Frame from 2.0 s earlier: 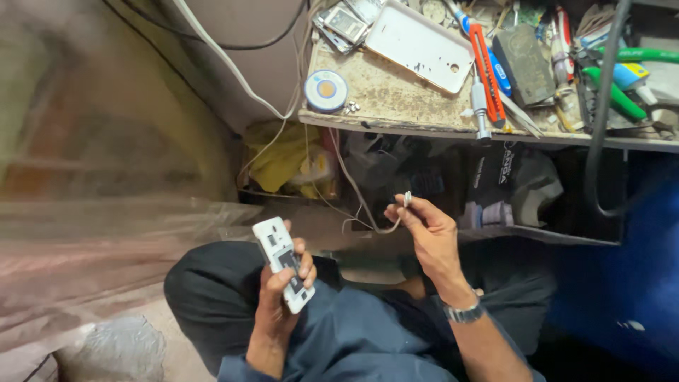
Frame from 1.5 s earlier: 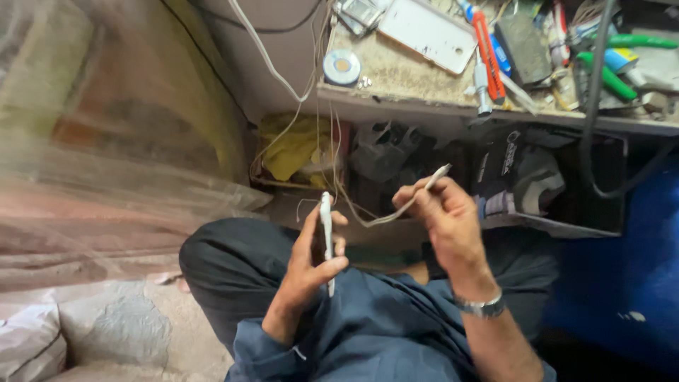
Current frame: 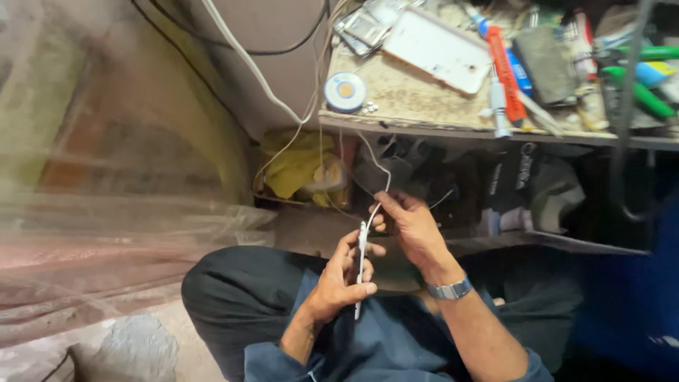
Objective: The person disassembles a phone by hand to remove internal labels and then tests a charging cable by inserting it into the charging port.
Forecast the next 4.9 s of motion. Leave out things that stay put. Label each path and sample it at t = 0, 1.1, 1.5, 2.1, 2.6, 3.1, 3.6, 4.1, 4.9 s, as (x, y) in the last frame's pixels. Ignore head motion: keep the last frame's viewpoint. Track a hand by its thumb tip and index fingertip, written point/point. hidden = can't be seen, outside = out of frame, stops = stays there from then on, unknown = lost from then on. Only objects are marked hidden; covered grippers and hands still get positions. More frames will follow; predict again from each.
white smartphone with black screen: (361, 267) (335, 253) (378, 264) (395, 265) (395, 266) (397, 266) (399, 269) (407, 260) (418, 244)
white charging cable: (387, 180) (385, 231) (421, 189) (456, 197) (454, 192) (454, 187) (450, 187) (455, 181) (447, 143)
left hand: (372, 291)/(367, 234) (359, 272)/(317, 226) (390, 276)/(360, 232) (395, 282)/(382, 234) (394, 283)/(381, 236) (391, 286)/(383, 235) (390, 290)/(386, 235) (400, 296)/(385, 222) (406, 257)/(411, 241)
right hand: (383, 195)/(375, 199) (422, 223)/(426, 211) (447, 201)/(436, 219) (446, 254)/(443, 247) (439, 260)/(440, 247) (436, 266)/(442, 257) (436, 264)/(440, 255) (442, 251)/(441, 232) (462, 209)/(441, 207)

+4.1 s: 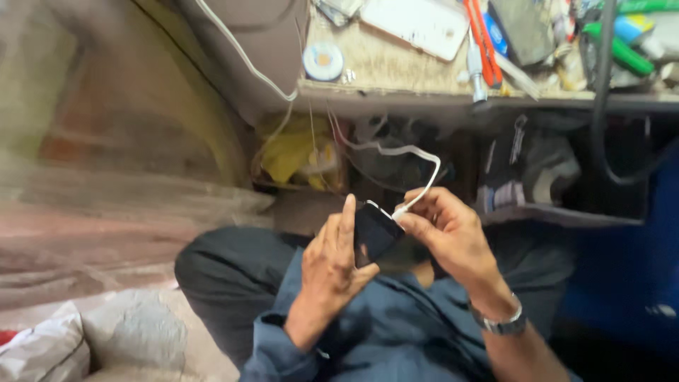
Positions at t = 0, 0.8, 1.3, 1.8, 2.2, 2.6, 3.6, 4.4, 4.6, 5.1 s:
white smartphone with black screen: (375, 233) (386, 217) (380, 209) (387, 206) (385, 218) (384, 205) (396, 209) (394, 207) (395, 202) (432, 163)
white charging cable: (414, 150) (405, 116) (393, 110) (414, 102) (411, 125) (423, 125) (439, 135) (436, 131) (437, 118) (466, 94)
left hand: (374, 272)/(348, 195) (375, 231)/(380, 216) (370, 222)/(375, 203) (373, 221)/(382, 197) (372, 231)/(380, 209) (389, 237)/(366, 182) (391, 243)/(371, 176) (393, 243)/(366, 176) (398, 235)/(363, 167) (430, 207)/(401, 119)
right hand: (406, 220)/(405, 202) (425, 179)/(407, 180) (412, 222)/(407, 225) (403, 226)/(398, 219) (435, 189)/(418, 191) (416, 181)/(410, 181) (429, 172)/(423, 175) (427, 170)/(420, 172) (429, 158)/(420, 161) (479, 114)/(465, 119)

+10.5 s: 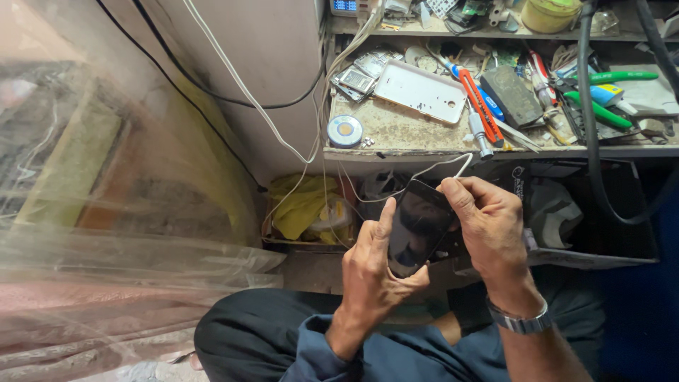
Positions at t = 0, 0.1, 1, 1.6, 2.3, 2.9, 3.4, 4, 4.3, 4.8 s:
white smartphone with black screen: (420, 227) (419, 227) (424, 232) (425, 236) (404, 239) (404, 244) stops
white charging cable: (451, 161) (450, 160) (444, 168) (446, 174) (448, 184) (450, 178) (454, 169) (455, 173) (453, 170) (448, 166)
left hand: (425, 263)/(388, 195) (425, 262)/(387, 195) (429, 270)/(393, 201) (432, 270)/(396, 203) (412, 264)/(377, 207) (411, 266)/(378, 211) (408, 266)/(379, 209) (409, 266)/(375, 210) (409, 265)/(376, 211) (409, 270)/(381, 213)
right hand: (447, 183)/(437, 187) (447, 184)/(437, 189) (448, 200)/(443, 202) (456, 199)/(449, 205) (462, 206)/(451, 204) (450, 213)/(442, 207) (447, 215)/(442, 206) (448, 219)/(442, 208) (445, 221)/(441, 209) (442, 222)/(439, 214)

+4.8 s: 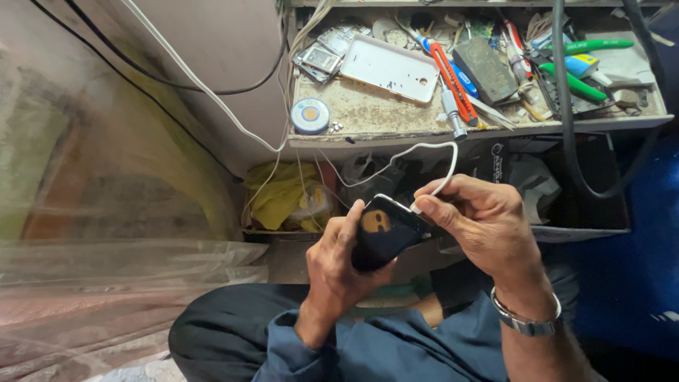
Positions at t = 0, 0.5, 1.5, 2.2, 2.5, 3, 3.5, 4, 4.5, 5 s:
white smartphone with black screen: (385, 231) (386, 232) (380, 229) (342, 228) (345, 231) (355, 231) (369, 234) (376, 235) (361, 244) (219, 274)
white charging cable: (430, 145) (426, 151) (425, 147) (370, 117) (374, 119) (383, 118) (398, 118) (407, 120) (415, 148) (266, 182)
left hand: (392, 256)/(359, 200) (390, 255)/(357, 200) (383, 259)/(351, 194) (319, 240)/(369, 198) (322, 245)/(371, 200) (338, 247)/(377, 202) (362, 266)/(393, 214) (384, 277)/(384, 199) (376, 298)/(347, 202) (258, 315)/(204, 238)
right hand: (424, 206)/(421, 197) (422, 204)/(419, 195) (419, 194)/(413, 187) (362, 271)/(362, 260) (364, 272)/(361, 258) (375, 273)/(370, 256) (381, 276)/(380, 260) (382, 279)/(383, 261) (415, 260)/(417, 249) (417, 262)/(417, 254)

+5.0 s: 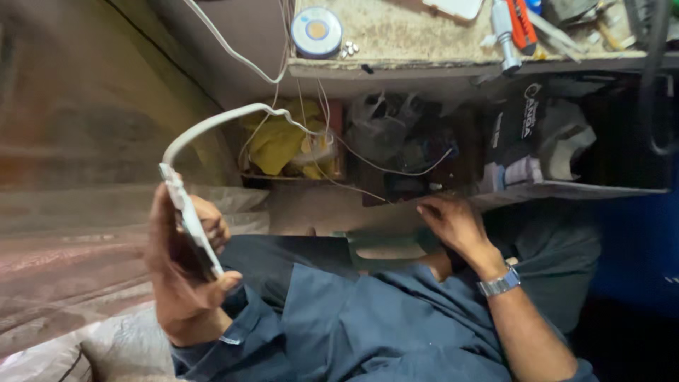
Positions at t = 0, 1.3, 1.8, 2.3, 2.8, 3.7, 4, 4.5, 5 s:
white smartphone with black screen: (191, 225) (177, 221) (220, 200) (269, 186) (312, 189) (264, 156) (302, 170) (373, 209) (352, 216)
white charging cable: (249, 108) (196, 100) (249, 99) (293, 83) (324, 50) (278, 53) (310, 56) (371, 89) (346, 74)
second white charging cable: (253, 135) (244, 178) (256, 147) (285, 143) (345, 163) (677, 190) (668, 101) (463, 219) (407, 162)
left hand: (243, 275)/(169, 179) (220, 252)/(152, 180) (250, 234)/(200, 173) (299, 223)/(247, 151) (344, 224)/(301, 135) (299, 184)/(227, 125) (329, 199)/(266, 136) (373, 230)/(341, 177) (374, 221)/(312, 194)
right hand: (420, 210)/(421, 201) (294, 190)/(293, 178) (249, 180)/(243, 178) (315, 132)/(298, 142) (327, 170)/(312, 185) (515, 180)/(527, 172) (502, 175)/(502, 164) (408, 165)/(401, 158) (365, 169)/(370, 177)

